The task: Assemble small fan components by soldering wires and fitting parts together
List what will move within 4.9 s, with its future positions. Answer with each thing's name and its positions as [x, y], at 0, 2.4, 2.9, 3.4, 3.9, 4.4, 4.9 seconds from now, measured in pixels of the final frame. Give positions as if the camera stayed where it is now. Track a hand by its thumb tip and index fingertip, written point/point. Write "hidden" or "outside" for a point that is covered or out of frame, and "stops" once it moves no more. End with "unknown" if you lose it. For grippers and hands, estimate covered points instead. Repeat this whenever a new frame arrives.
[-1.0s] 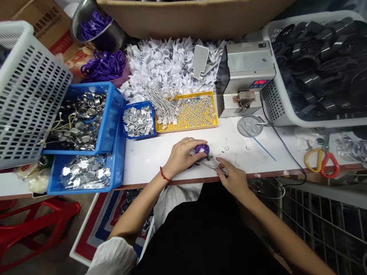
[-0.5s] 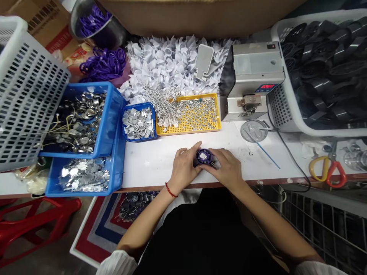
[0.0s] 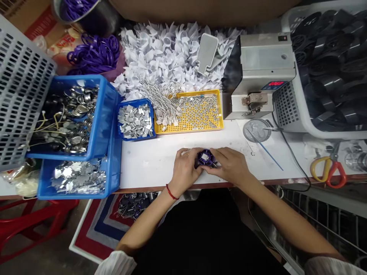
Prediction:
purple round fan component with wires: [205, 158] [208, 143] stops
orange electric screwdriver: hidden [330, 85] outside [315, 90] [302, 105] outside outside
left hand: [201, 164]/[204, 151] [211, 150]/[207, 140] [213, 153]/[207, 141] [212, 150]/[206, 138] [210, 149]/[205, 139] [216, 156]/[207, 135] [198, 157]/[192, 147]
right hand: [202, 165]/[210, 151] [213, 131]/[230, 131] [266, 95]/[278, 101] [198, 135]/[215, 130] [200, 138]/[218, 135] [302, 64]/[320, 77] [289, 65]/[323, 62]

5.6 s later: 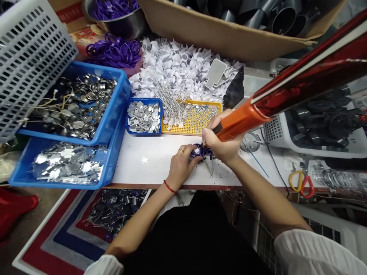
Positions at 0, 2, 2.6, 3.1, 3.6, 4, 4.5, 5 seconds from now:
orange electric screwdriver: hidden [347, 109] outside stops
thin blue brush: [257, 163] [257, 163] [260, 156] [266, 156] [272, 153] [269, 155] [266, 163] [219, 170]
left hand: [200, 156]/[196, 148] [198, 165]/[196, 153] [199, 158]/[202, 154] [198, 157]/[199, 153] [197, 158]/[197, 155] [195, 157]/[198, 155] [201, 161]/[194, 151] [202, 164]/[191, 147]

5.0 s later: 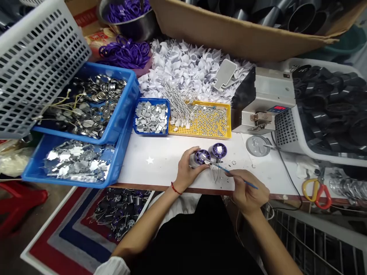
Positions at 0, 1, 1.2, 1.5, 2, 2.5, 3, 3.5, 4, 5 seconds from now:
purple round fan component with wires: [219, 150] [219, 150] [219, 150] [219, 150] [219, 150] [219, 150] [219, 150] [219, 146] [213, 155] [214, 156]
purple round fan component with wires: [202, 157] [204, 159] [203, 159] [203, 158] [205, 158] [205, 157] [200, 152] [180, 150] stops
thin blue brush: [229, 173] [211, 145] [207, 146] [218, 160] [219, 146] [209, 145] [241, 153] [273, 160] [276, 153] [289, 158]
left hand: [209, 166]/[198, 147] [211, 168]/[200, 148] [211, 168]/[200, 148] [210, 168]/[199, 147] [204, 155]/[197, 140] [204, 154]/[199, 143] [198, 148]/[188, 134] [218, 151]/[224, 136] [220, 161]/[221, 148] [221, 164]/[220, 161]
right hand: [234, 175]/[229, 173] [203, 143]/[212, 149] [200, 140]/[207, 147] [215, 158]/[212, 162] [231, 157]/[223, 150] [218, 156]/[209, 150] [262, 164]/[241, 155] [279, 161]/[267, 159] [285, 153]/[271, 153] [311, 161]/[291, 161]

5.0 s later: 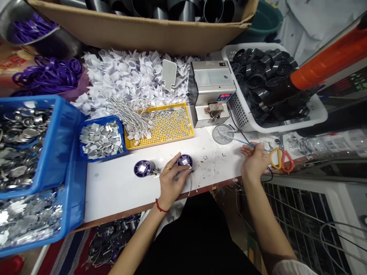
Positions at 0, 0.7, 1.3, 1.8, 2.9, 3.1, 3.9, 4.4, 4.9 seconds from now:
thin blue brush: [248, 144] [204, 187] [180, 160] [165, 151] [194, 150] [195, 148] [219, 175] [209, 178] [206, 172]
left hand: [189, 170]/[188, 166] [192, 171]/[178, 157] [190, 171]/[180, 160] [190, 170]/[180, 160] [185, 162]/[176, 152] [183, 163]/[174, 152] [189, 172]/[176, 156] stops
right hand: [263, 142]/[250, 145] [207, 191]/[201, 188] [173, 164]/[185, 168] [154, 156]/[169, 156] [210, 150]/[201, 152] [216, 150]/[206, 152] [226, 176]/[216, 174] [210, 177]/[204, 178] [206, 172]/[202, 178]

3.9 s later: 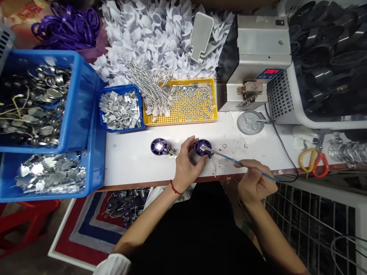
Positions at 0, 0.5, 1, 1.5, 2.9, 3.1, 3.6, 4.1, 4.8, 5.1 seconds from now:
purple round fan component with wires: [202, 147] [203, 148] [203, 148] [203, 148] [204, 146] [204, 146] [209, 135] stops
purple round fan component with wires: [159, 147] [159, 147] [159, 147] [159, 147] [159, 147] [159, 147] [159, 147] [177, 146] [189, 146] [189, 149]
thin blue brush: [244, 165] [235, 167] [233, 159] [239, 166] [245, 162] [245, 161] [283, 138] [284, 133] [285, 136] [230, 166]
left hand: [206, 156]/[194, 137] [206, 156]/[195, 138] [207, 156]/[195, 138] [208, 156]/[195, 138] [209, 156]/[195, 137] [209, 156]/[195, 138] [212, 144]/[200, 122] [179, 153]/[172, 137] [194, 153]/[182, 139] [196, 156]/[182, 141]
right hand: [252, 167]/[240, 163] [236, 165]/[228, 165] [233, 160]/[226, 165] [245, 169]/[235, 169] [254, 164]/[243, 161] [254, 164]/[243, 161] [286, 135]/[270, 134] [292, 128]/[277, 131] [302, 136]/[286, 135] [238, 169]/[230, 166]

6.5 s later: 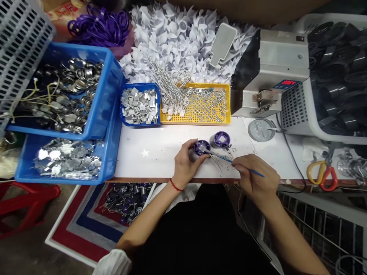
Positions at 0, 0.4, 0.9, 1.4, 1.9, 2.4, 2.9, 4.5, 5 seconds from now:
purple round fan component with wires: [202, 147] [202, 148] [202, 147] [202, 147] [202, 147] [200, 146] [200, 143] [198, 159] [198, 159]
thin blue brush: [235, 163] [238, 166] [236, 173] [240, 172] [239, 169] [313, 146] [309, 145] [269, 167] [269, 167]
left hand: [209, 156]/[197, 141] [208, 156]/[196, 141] [208, 156]/[197, 141] [208, 156]/[197, 141] [208, 156]/[197, 141] [206, 154]/[196, 139] [204, 151]/[196, 136] [18, 144]/[33, 141] [48, 124]/[66, 120]
right hand: [238, 164]/[231, 169] [240, 166]/[232, 170] [238, 173]/[229, 174] [241, 176]/[233, 172] [244, 174]/[234, 169] [308, 151]/[288, 147] [288, 150]/[277, 149] unknown

